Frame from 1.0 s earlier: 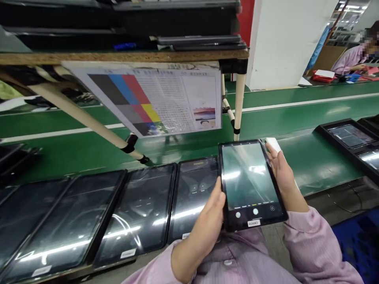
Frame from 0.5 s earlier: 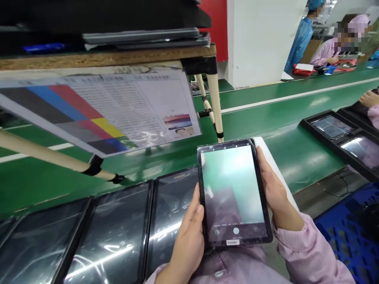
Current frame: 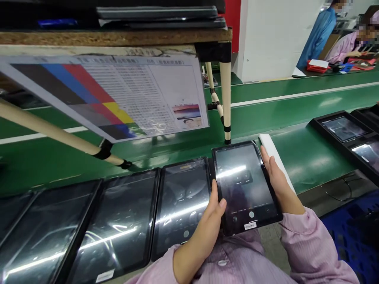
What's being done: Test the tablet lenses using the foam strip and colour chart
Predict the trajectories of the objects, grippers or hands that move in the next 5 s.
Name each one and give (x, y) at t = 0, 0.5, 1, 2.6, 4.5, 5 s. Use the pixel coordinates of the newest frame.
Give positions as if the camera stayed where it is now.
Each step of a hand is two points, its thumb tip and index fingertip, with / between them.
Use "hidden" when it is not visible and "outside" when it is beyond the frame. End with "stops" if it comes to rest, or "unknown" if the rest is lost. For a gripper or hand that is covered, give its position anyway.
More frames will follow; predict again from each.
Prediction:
black tablet with white label: (11, 217) (11, 217) (11, 217) (11, 217) outside (62, 230)
black tablet with white label: (46, 233) (46, 233) (46, 233) (46, 233) (11, 221) (156, 205)
black three-slot tablet tray: (30, 233) (30, 233) (30, 233) hidden outside (35, 248)
right hand: (271, 154)/(258, 145) (244, 184)/(234, 177) (249, 189)/(234, 171) (253, 182)/(242, 172) outside/(57, 172) (208, 168)/(208, 149)

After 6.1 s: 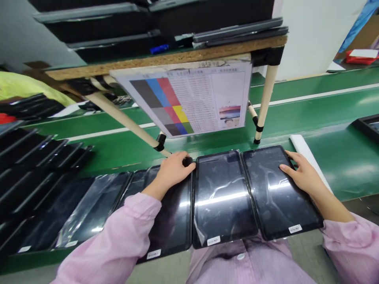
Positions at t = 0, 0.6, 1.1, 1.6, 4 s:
white foam strip: (311, 163) (311, 163) (311, 163) (311, 163) (248, 180)
left hand: (193, 165)/(189, 163) (234, 155)/(234, 150) (239, 154)/(237, 152) (192, 242)/(201, 215) (141, 273)/(160, 247)
right hand: (280, 163)/(282, 151) (278, 165)/(281, 151) (280, 163)/(281, 151) (301, 184)/(284, 183) (279, 177)/(261, 170)

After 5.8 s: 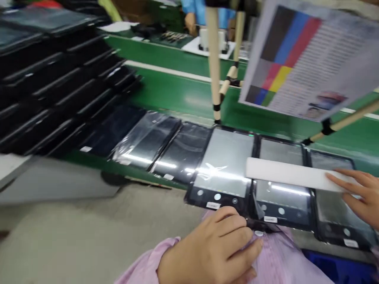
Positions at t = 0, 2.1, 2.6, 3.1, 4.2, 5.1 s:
black tablet with white label: (224, 168) (224, 168) (224, 168) (224, 168) (298, 159) (281, 168)
white foam strip: (299, 175) outside stops
left hand: (259, 264)/(261, 244) (296, 229)/(301, 218) (229, 218)/(240, 210) (199, 172)/(191, 156) (273, 209)/(239, 158) (229, 183)/(214, 148)
right hand: (341, 188)/(321, 174) outside/(377, 210) unknown

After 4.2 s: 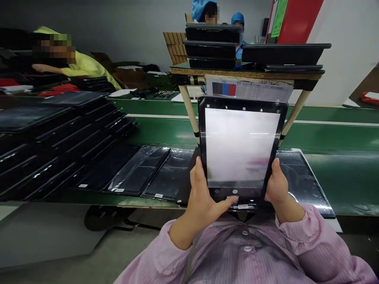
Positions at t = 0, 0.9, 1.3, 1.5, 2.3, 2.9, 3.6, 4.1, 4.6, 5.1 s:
black tablet with white label: (240, 151) (220, 156) (215, 168) (199, 178) (187, 179) stops
black tablet with white label: (250, 175) (250, 175) (250, 175) (250, 175) (250, 183) (245, 152) (241, 148) (236, 163) (246, 179) (248, 179)
black tablet with white label: (302, 181) (302, 181) (302, 181) (302, 181) (302, 181) (302, 181) (302, 181) (302, 181) (302, 181) (292, 187)
left hand: (234, 193)/(197, 155) (191, 171)/(185, 156) (183, 178)/(181, 166) (175, 176)/(177, 164) (227, 206)/(234, 207) (199, 194)/(198, 176) (239, 190)/(197, 162) (202, 183)/(194, 163) (220, 181)/(213, 167) (250, 208)/(251, 194)
right hand: (275, 155)/(251, 162) (269, 157)/(258, 127) (260, 151)/(254, 118) (265, 138)/(259, 124) (266, 137)/(262, 144) (297, 138)/(267, 135) (282, 134)/(259, 133) (295, 148)/(282, 116) (307, 141)/(306, 125) (297, 148)/(293, 155)

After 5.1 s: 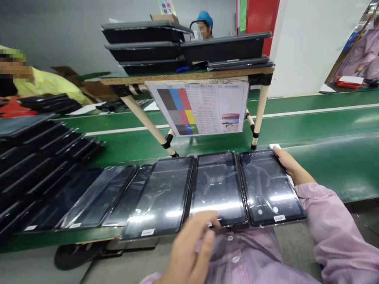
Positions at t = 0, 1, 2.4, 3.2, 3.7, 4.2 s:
black tablet with white label: (269, 186) (275, 191) (181, 173) (273, 184) stops
left hand: (211, 227)/(216, 208) (241, 228)/(250, 196) (153, 218)/(138, 188) (253, 187)/(247, 172) (205, 188)/(210, 180) (153, 192)/(161, 183)
right hand: (271, 144)/(269, 151) (312, 169)/(301, 157) (219, 157)/(199, 161) (298, 148)/(283, 143) (273, 178)/(261, 176) (270, 192)/(252, 174)

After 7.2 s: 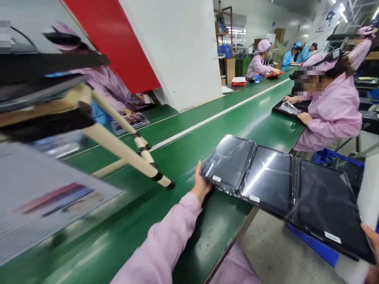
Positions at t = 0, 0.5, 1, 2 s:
black tablet with white label: (229, 162) (249, 113) (254, 104) hidden
black tablet with white label: (268, 179) (269, 126) (274, 112) hidden
black tablet with white label: (330, 207) (299, 144) (299, 123) hidden
white foam strip: hidden hidden (297, 143) outside
black three-slot tablet tray: (268, 181) (270, 129) (275, 115) hidden
black three-slot tablet tray: (266, 197) (267, 141) (274, 126) hidden
left hand: (202, 159)/(213, 161) (276, 147)/(257, 138) (255, 184)/(260, 174) unknown

